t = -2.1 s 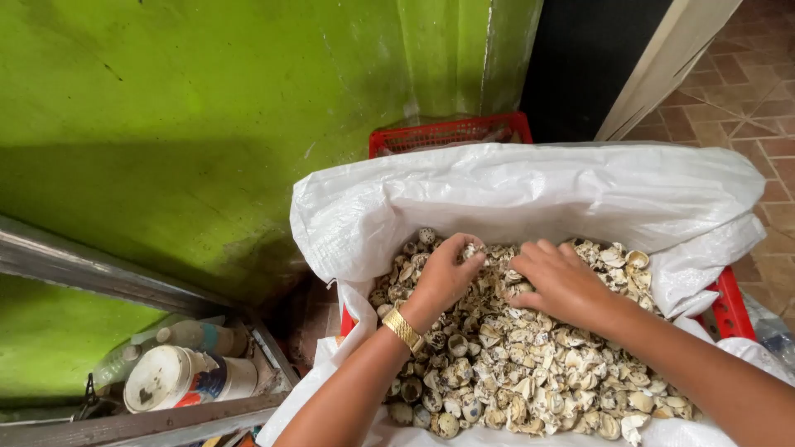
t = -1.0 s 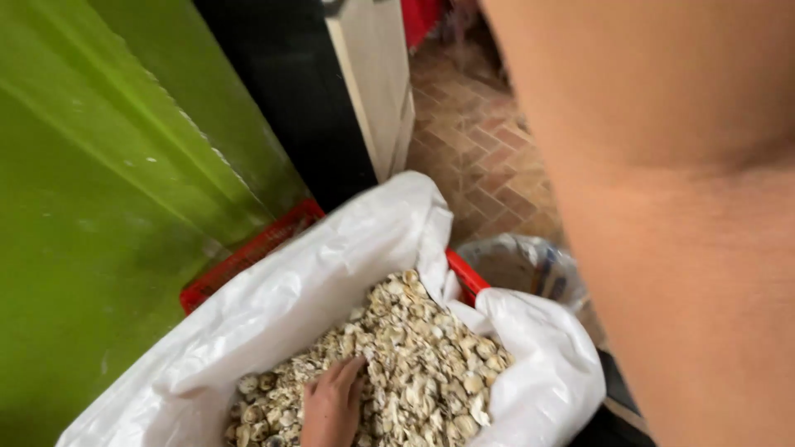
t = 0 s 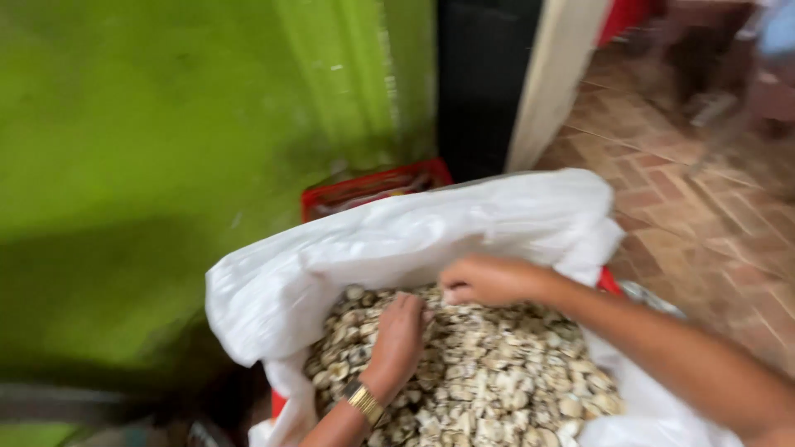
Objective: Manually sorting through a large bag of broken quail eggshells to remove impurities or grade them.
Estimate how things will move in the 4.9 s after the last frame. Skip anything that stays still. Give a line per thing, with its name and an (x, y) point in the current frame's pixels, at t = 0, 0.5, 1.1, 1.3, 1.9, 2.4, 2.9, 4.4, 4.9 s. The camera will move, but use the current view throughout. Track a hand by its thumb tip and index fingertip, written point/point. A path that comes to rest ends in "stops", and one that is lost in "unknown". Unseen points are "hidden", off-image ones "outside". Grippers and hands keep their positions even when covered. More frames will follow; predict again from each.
speckled quail eggshell piece: hidden (426, 307) (403, 301) (437, 316) (418, 302) (432, 303) (428, 304) hidden hidden
left hand: (431, 312)/(422, 321) (429, 304)/(419, 321) (416, 320)/(418, 310) (429, 311)/(436, 303) (416, 297)/(430, 311) (425, 295)/(434, 320) (435, 303)/(437, 312) (367, 267)/(380, 289) (357, 306)/(369, 299)
right hand: (448, 299)/(453, 301) (454, 355)/(449, 343) (417, 317)/(405, 301) (432, 291)/(433, 305) (421, 307)/(400, 300) (433, 296)/(449, 312) (435, 309)/(421, 299) (419, 356)/(399, 316) (457, 365)/(445, 374)

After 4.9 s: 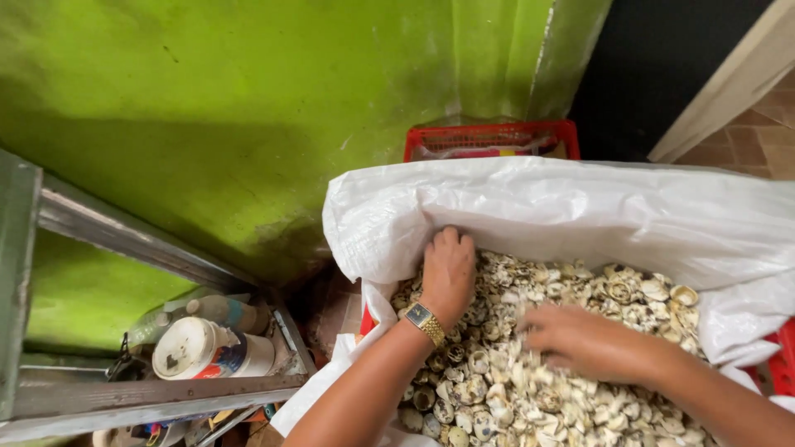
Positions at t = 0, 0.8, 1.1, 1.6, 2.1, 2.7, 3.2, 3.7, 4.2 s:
speckled quail eggshell piece: hidden (512, 269) (533, 291) (537, 287) (540, 284) (537, 281) (542, 280) (541, 280) hidden
left hand: (452, 263)/(465, 260) (518, 272)/(523, 263) (535, 290)/(549, 292) (531, 275)/(542, 288) (536, 282)/(544, 299) (535, 275)/(543, 302) (548, 280)/(533, 301) (546, 284)/(534, 301) (515, 261)/(519, 248)
right hand: (544, 360)/(527, 363) (545, 286)/(528, 262) (536, 303)/(522, 279) (543, 287)/(529, 278) (548, 278)/(551, 288) (541, 282)/(546, 295) (553, 279)/(541, 301) (540, 287)/(541, 305) (567, 267)/(559, 272)

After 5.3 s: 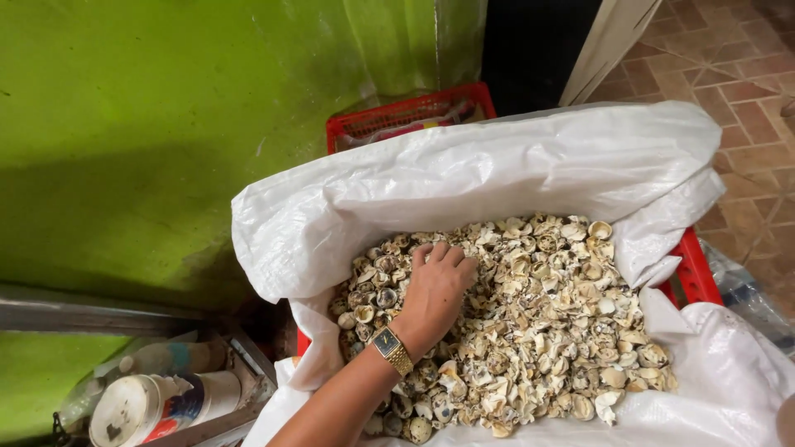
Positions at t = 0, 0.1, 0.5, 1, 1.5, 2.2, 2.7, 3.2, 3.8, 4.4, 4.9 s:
speckled quail eggshell piece: hidden hidden hidden (461, 256) (479, 262) (469, 258) (479, 256) (472, 263) (488, 236) (489, 240) hidden
left hand: (472, 272)/(462, 279) (472, 269)/(460, 277) (453, 255)/(440, 273) (466, 263)/(465, 275) (482, 264)/(481, 294) (466, 254)/(475, 278) (476, 254)/(496, 289) (470, 262)/(473, 281) (425, 238)/(436, 231) (415, 242)/(418, 233) (411, 248)/(415, 249)

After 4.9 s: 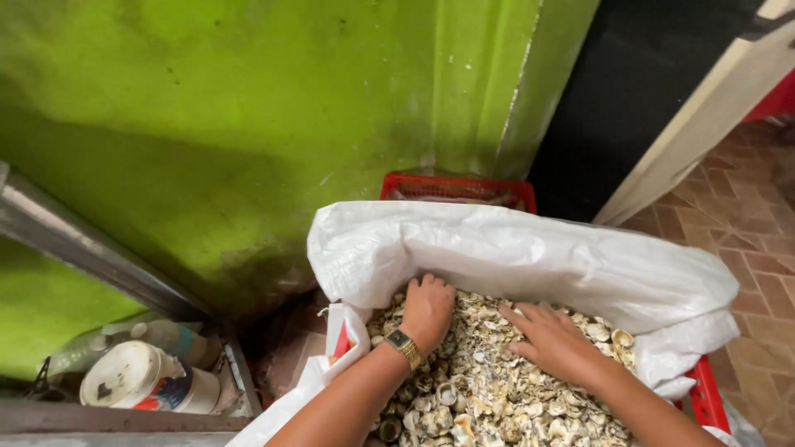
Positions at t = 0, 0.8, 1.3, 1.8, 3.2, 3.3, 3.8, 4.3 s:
speckled quail eggshell piece: hidden (477, 295) (501, 314) (494, 313) hidden hidden hidden hidden
left hand: (442, 302)/(444, 304) (479, 297)/(480, 301) (503, 325)/(510, 330) (492, 313)/(496, 322) (507, 312)/(500, 325) (506, 311)/(502, 324) (499, 295)/(499, 308) (498, 303)/(498, 319)
right hand: (507, 346)/(500, 305) (505, 311)/(496, 301) (501, 323)/(494, 319) (506, 326)/(484, 316) (508, 325)/(497, 305) (511, 325)/(500, 310) (507, 303)/(499, 294) (504, 318)/(492, 310)

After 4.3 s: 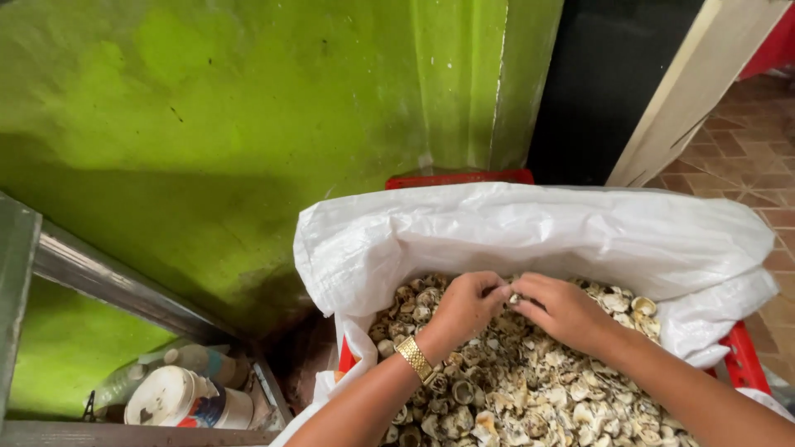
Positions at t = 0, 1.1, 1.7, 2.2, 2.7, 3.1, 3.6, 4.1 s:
left hand: (507, 290)/(509, 307) (513, 293)/(521, 305) (515, 298)/(506, 314) (491, 279)/(489, 270) (468, 271)/(471, 260) (482, 341)/(470, 295) (478, 331)/(469, 299) (486, 298)/(485, 292)
right hand: (518, 307)/(505, 300) (516, 295)/(509, 298) (515, 305)/(506, 305) (540, 285)/(539, 287) (537, 274)/(536, 270) (536, 342)/(521, 310) (560, 334)/(537, 311) (537, 304)/(530, 298)

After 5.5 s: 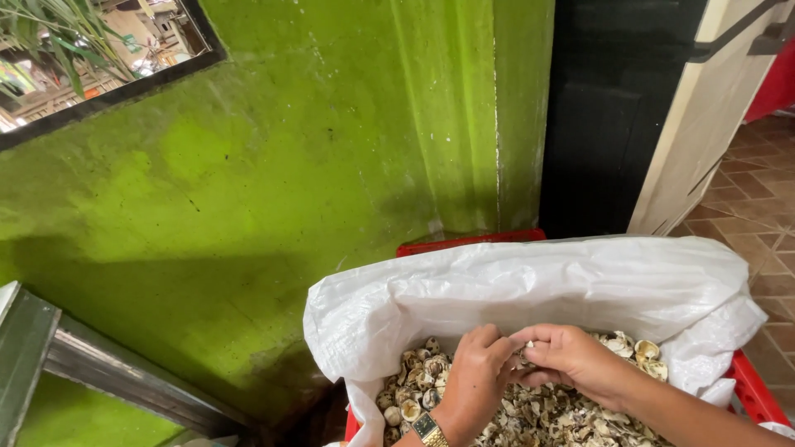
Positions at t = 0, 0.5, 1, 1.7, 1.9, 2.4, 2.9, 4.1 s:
speckled quail eggshell piece: (525, 349) (516, 359) (512, 360) (508, 359) (499, 357) (519, 363) (522, 356) hidden
left hand: (514, 352)/(516, 351) (514, 347)/(523, 366) (520, 362)/(527, 383) (516, 356)/(518, 384) (513, 345)/(527, 388) (544, 381)/(526, 370) (511, 366)/(530, 358) (500, 432)/(490, 405)
right hand: (522, 353)/(504, 346) (521, 366)/(511, 354) (524, 356)/(536, 374) (520, 366)/(500, 341) (517, 373)/(509, 359) (521, 367)/(545, 383) (528, 363)/(538, 377) (583, 412)/(569, 386)

